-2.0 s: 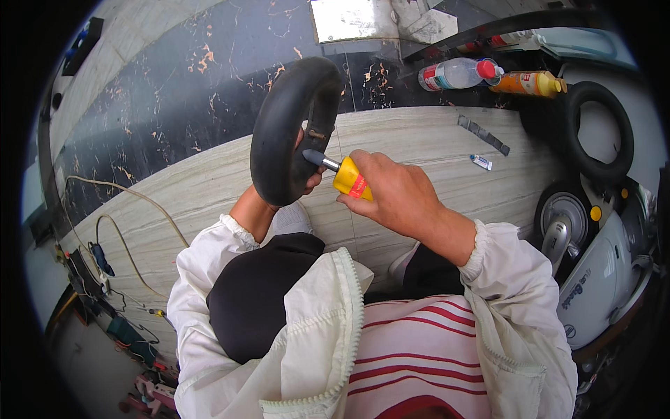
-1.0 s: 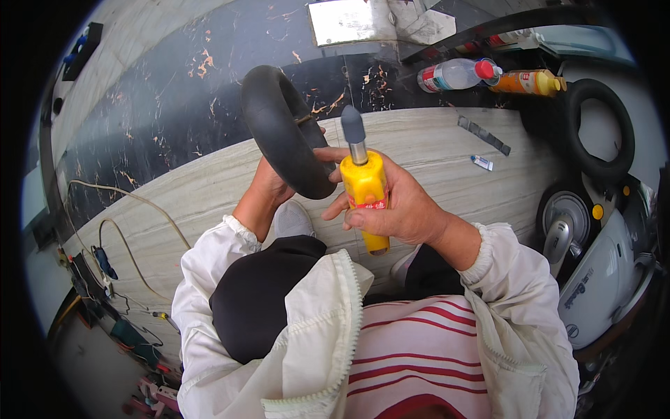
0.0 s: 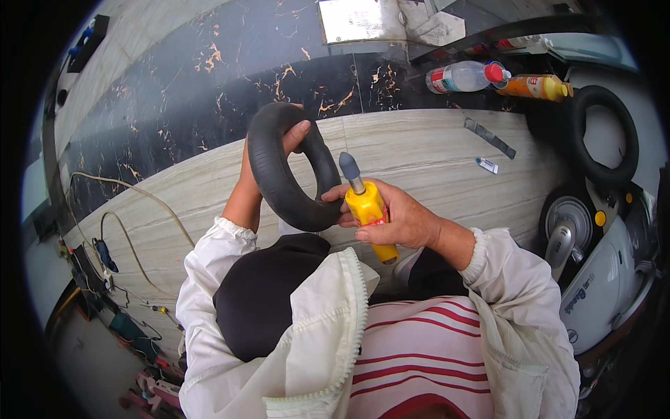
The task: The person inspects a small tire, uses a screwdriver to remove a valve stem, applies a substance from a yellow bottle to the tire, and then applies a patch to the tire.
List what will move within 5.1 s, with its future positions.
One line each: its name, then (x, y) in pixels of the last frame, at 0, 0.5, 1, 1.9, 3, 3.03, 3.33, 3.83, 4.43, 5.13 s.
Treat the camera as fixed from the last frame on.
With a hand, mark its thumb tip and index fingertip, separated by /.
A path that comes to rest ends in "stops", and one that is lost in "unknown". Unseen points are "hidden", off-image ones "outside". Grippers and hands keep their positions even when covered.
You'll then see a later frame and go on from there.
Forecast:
small black rubber inner tube: (294, 168) (300, 173) (311, 182) (314, 187) (303, 185) (303, 185) (303, 185) (303, 186) stops
yellow rotary grinder with gray tip: (367, 208) (387, 170) (376, 172) (372, 180) (383, 185) (384, 181) (386, 186) (388, 194) (383, 187) (380, 195)
left hand: (309, 124)/(301, 109) (329, 127)/(326, 122) (345, 148)/(333, 144) (346, 157)/(335, 150) (344, 154)/(346, 139) (345, 156)/(346, 140) (343, 156)/(345, 139) (345, 156)/(346, 140) (353, 160)/(352, 144) (353, 160)/(349, 146)
right hand: (353, 236)/(334, 196) (383, 190)/(385, 157) (385, 185)/(378, 158) (387, 192)/(377, 167) (397, 200)/(380, 164) (397, 200)/(380, 163) (398, 201)/(386, 169) (398, 204)/(390, 176) (396, 203)/(384, 173) (397, 209)/(379, 177)

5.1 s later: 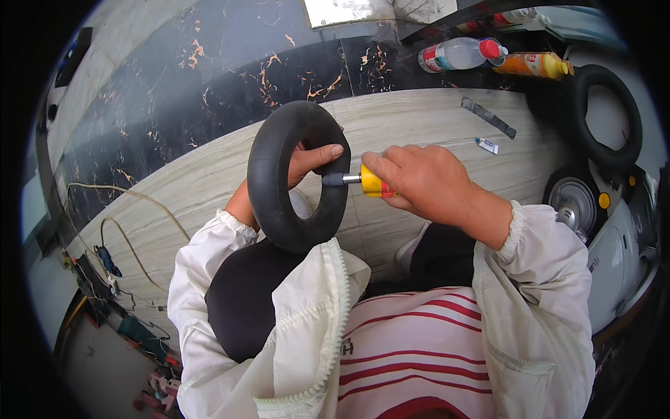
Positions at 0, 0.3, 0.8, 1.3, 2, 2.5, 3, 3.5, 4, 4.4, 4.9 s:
small black rubber inner tube: (297, 177) (297, 177) (296, 177) (305, 177) (264, 114) (314, 45) (397, 4) (331, 57) (387, 131) (403, 135) (393, 132)
yellow rotary grinder with gray tip: (374, 181) (380, 175) (383, 179) (371, 178) (419, 143) (472, 91) (633, 107) (480, 144) (440, 170) (443, 173) (446, 169)
left hand: (342, 146)/(338, 132) (339, 149)/(338, 129) (337, 147)/(338, 128) (344, 156)/(342, 137) (280, 96)/(280, 98) (271, 89)/(253, 68) (261, 177)/(246, 55) (325, 143)/(305, 114) (394, 173)/(372, 156) (412, 176)/(388, 156) (408, 174)/(387, 161)
right hand: (392, 195)/(371, 163) (392, 190)/(380, 160) (394, 194)/(382, 164) (391, 185)/(375, 163) (407, 144)/(394, 124) (511, 78)/(441, 42) unknown

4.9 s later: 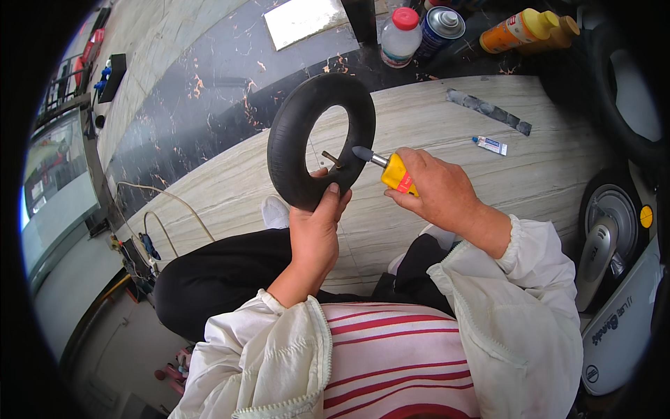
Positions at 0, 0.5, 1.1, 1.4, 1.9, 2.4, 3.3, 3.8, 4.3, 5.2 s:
small black rubber inner tube: (321, 141) (324, 147) (320, 150) (320, 150) (321, 149) (321, 145) (383, 174) (420, 189) (416, 196) (352, 181)
yellow rotary grinder with gray tip: (399, 175) (392, 190) (391, 197) (392, 196) (394, 193) (397, 183) (400, 157) (431, 170) (414, 187) (417, 189)
left hand: (333, 183)/(325, 170) (329, 188)/(320, 173) (325, 191)/(318, 177) (325, 192)/(317, 178) (327, 193)/(318, 177) (329, 193)/(318, 174) (348, 210)/(327, 180) (341, 214)/(350, 196) (375, 219)/(351, 180) (332, 189)/(357, 192)
right hand: (392, 199)/(402, 161) (390, 207)/(397, 169) (389, 211)/(398, 179) (390, 212)/(399, 180) (393, 209)/(401, 173) (391, 204)/(399, 164) (397, 198)/(403, 154) (411, 204)/(417, 152) (395, 213)/(405, 169) (407, 211)/(412, 161)

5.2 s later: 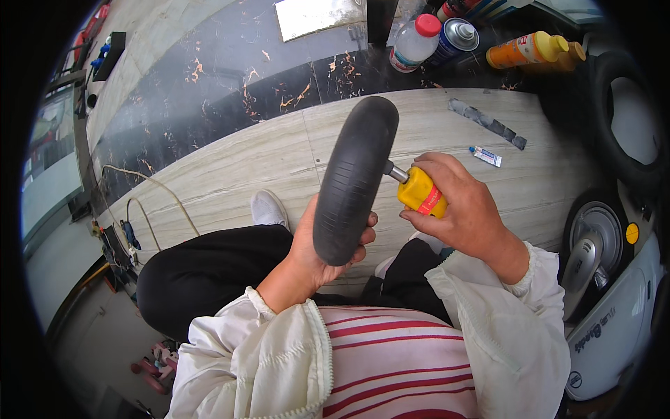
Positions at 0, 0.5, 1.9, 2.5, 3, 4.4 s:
small black rubber inner tube: (355, 180) (395, 195) (395, 200) (396, 203) (394, 202) (289, 166)
yellow rotary grinder with gray tip: (421, 193) (402, 197) (393, 202) (387, 208) (390, 204) (421, 190)
left hand: (334, 187)/(359, 191) (348, 193)/(343, 170) (356, 206)/(336, 172) (356, 207)/(338, 174) (353, 206)/(337, 174) (292, 180)/(328, 165)
right hand: (409, 213)/(418, 165) (408, 222)/(407, 174) (395, 222)/(395, 171) (393, 226)/(388, 176) (396, 223)/(390, 173) (401, 207)/(416, 161)

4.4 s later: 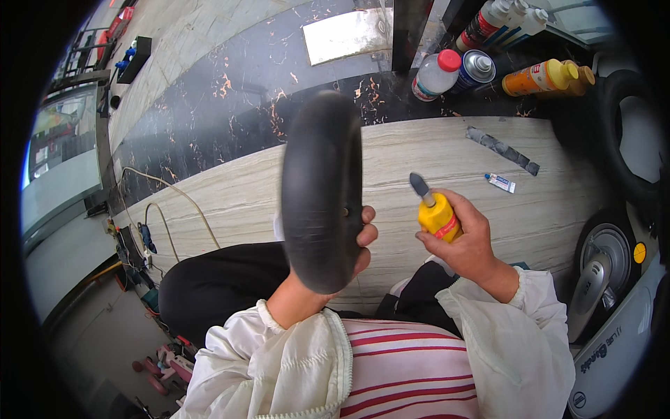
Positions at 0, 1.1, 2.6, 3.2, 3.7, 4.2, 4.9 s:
small black rubber inner tube: (321, 192) (238, 200) (382, 209) (391, 215) (397, 221) stops
yellow rotary grinder with gray tip: (439, 217) (389, 132) (385, 202) (398, 207) (391, 218) (393, 211) (389, 221)
left hand: (323, 204)/(356, 192) (246, 200)/(303, 205) (331, 213)/(340, 192) (341, 218)/(340, 195) (353, 225)/(339, 196) stops
right hand: (419, 232)/(435, 190) (374, 144)/(377, 129) (403, 227)/(405, 189) (402, 230)/(401, 183) (395, 241)/(390, 189) (397, 230)/(397, 184) (397, 236)/(388, 189)

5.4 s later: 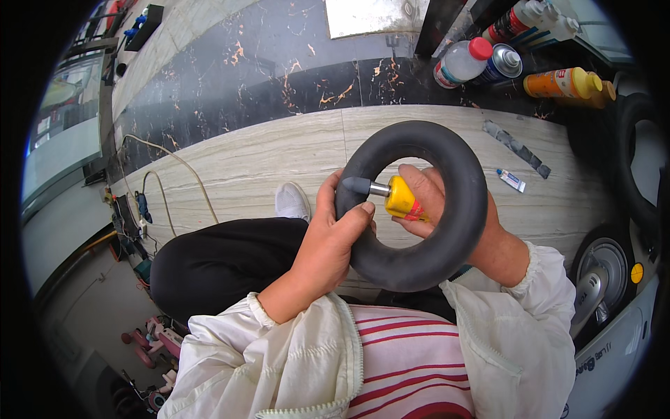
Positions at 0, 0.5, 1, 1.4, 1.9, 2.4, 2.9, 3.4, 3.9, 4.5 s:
small black rubber inner tube: (411, 205) (412, 207) (412, 207) (319, 177) (324, 177) (322, 177) (254, 180) (167, 203) (159, 210) (320, 154)
yellow rotary grinder with gray tip: (403, 199) (400, 199) (403, 196) (436, 190) (427, 200) (420, 204) (464, 182) (461, 181) (468, 192) (471, 193)
left hand: (367, 205)/(350, 174) (372, 205)/(352, 175) (365, 202)/(349, 175) (321, 184)/(372, 178) (324, 180)/(370, 177) (321, 180)/(368, 180) (279, 184)/(375, 178) (194, 219)/(371, 191) (203, 229)/(384, 186) (317, 160)/(367, 165)
right hand: (411, 212)/(410, 165) (405, 216)/(405, 171) (405, 216)/(410, 169) (423, 211)/(436, 162) (426, 220)/(430, 173) (421, 223)/(424, 175) (443, 202)/(461, 157) (448, 193)/(459, 170) (458, 186)/(463, 182) (464, 200)/(478, 194)

